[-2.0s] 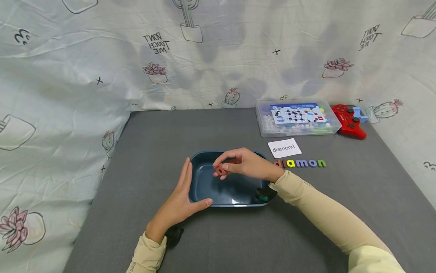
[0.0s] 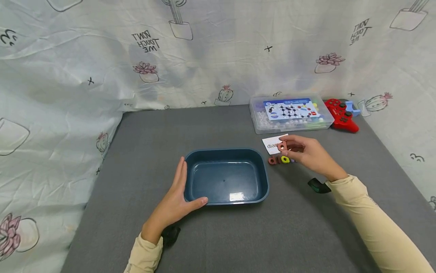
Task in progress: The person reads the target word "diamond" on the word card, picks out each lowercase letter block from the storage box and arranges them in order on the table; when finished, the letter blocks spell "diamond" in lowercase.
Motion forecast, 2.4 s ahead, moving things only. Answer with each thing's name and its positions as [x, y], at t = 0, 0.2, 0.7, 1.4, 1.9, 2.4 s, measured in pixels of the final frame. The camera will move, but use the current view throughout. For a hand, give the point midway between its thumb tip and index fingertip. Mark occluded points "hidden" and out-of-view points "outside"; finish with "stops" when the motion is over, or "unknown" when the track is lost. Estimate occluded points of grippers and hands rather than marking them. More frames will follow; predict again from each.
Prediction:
salmon-red lowercase letter d block: [281, 146] [291, 147] [311, 148] [324, 154] stops
right hand: [280, 147] [290, 147] [310, 148] [322, 155] stops

